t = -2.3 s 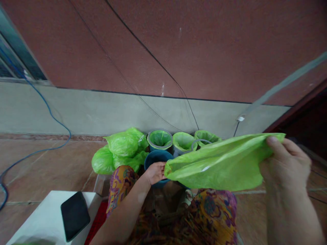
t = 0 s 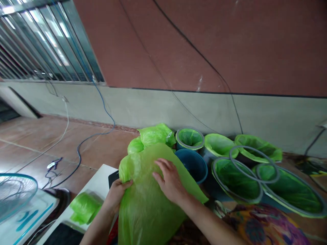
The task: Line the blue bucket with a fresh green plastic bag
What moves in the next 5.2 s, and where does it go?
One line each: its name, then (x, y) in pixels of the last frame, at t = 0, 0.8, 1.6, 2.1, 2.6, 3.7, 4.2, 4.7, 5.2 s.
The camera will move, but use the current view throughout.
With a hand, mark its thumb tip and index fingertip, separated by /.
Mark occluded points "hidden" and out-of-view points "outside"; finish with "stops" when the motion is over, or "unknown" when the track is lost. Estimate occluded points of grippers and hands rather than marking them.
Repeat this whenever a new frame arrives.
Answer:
green plastic bag: (151, 197) (146, 191) (177, 150) (186, 141) (199, 153) (167, 184) (172, 185) (175, 162) (191, 165)
left hand: (136, 183)/(134, 181) (127, 191)/(126, 189) (138, 150)/(136, 134) (141, 146)/(142, 143) (135, 136)/(133, 140) (137, 174)/(144, 178) (141, 178)/(141, 176) (145, 150)/(146, 149) (189, 161)/(191, 162)
right hand: (155, 178)/(154, 168) (168, 166)/(166, 166) (230, 153)/(224, 135) (247, 163)/(242, 158) (294, 162)/(276, 155) (203, 176)/(192, 182) (210, 191)/(206, 189) (208, 177)/(206, 179) (208, 174)/(202, 171)

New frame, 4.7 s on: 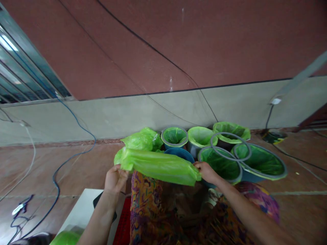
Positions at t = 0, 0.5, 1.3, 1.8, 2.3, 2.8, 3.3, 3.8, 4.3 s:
green plastic bag: (159, 167) (179, 164) (182, 162) (187, 162) (182, 171) (182, 166) (182, 168) (180, 169) (177, 169)
left hand: (125, 164)/(127, 161) (176, 161)/(178, 161) (172, 163)/(173, 163) (173, 157)/(179, 159) (184, 159)/(183, 162) (161, 166)/(160, 164) (166, 153)/(167, 154) (162, 153)/(164, 154) (161, 156)/(162, 160)
right hand: (194, 172)/(193, 174) (195, 169)/(189, 168) (197, 160)/(196, 162) (186, 156)/(184, 155) (182, 165)/(180, 166) (201, 161)/(201, 157) (183, 149)/(184, 151) unknown

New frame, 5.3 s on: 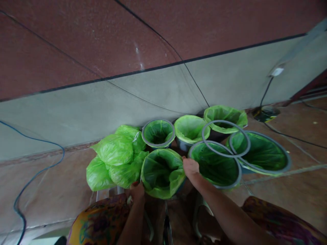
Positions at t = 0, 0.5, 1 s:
right hand: (186, 161)/(183, 161) (188, 174)/(187, 169) (183, 184)/(184, 181)

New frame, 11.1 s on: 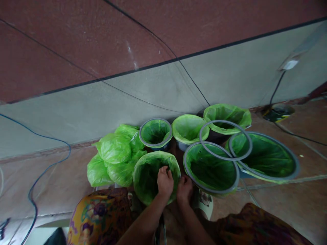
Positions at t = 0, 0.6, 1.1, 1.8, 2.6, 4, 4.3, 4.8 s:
green plastic bag: (155, 177) (158, 181) (158, 180) (160, 181) (161, 181) (152, 182) stops
gray plastic bucket ring: (226, 140) (226, 140) (226, 140) (226, 140) (226, 140) (163, 174) (163, 177) (160, 176)
left hand: (168, 171)/(168, 168) (165, 153)/(167, 155) (160, 156)/(162, 154) (141, 164)/(141, 160) (147, 160)/(149, 157) unknown
right hand: (183, 178)/(182, 176) (178, 168)/(174, 163) (176, 171)/(176, 164) (170, 160)/(170, 158) (160, 157)/(156, 154) (178, 177)/(178, 182) (181, 179)/(183, 176) (177, 177)/(180, 173)

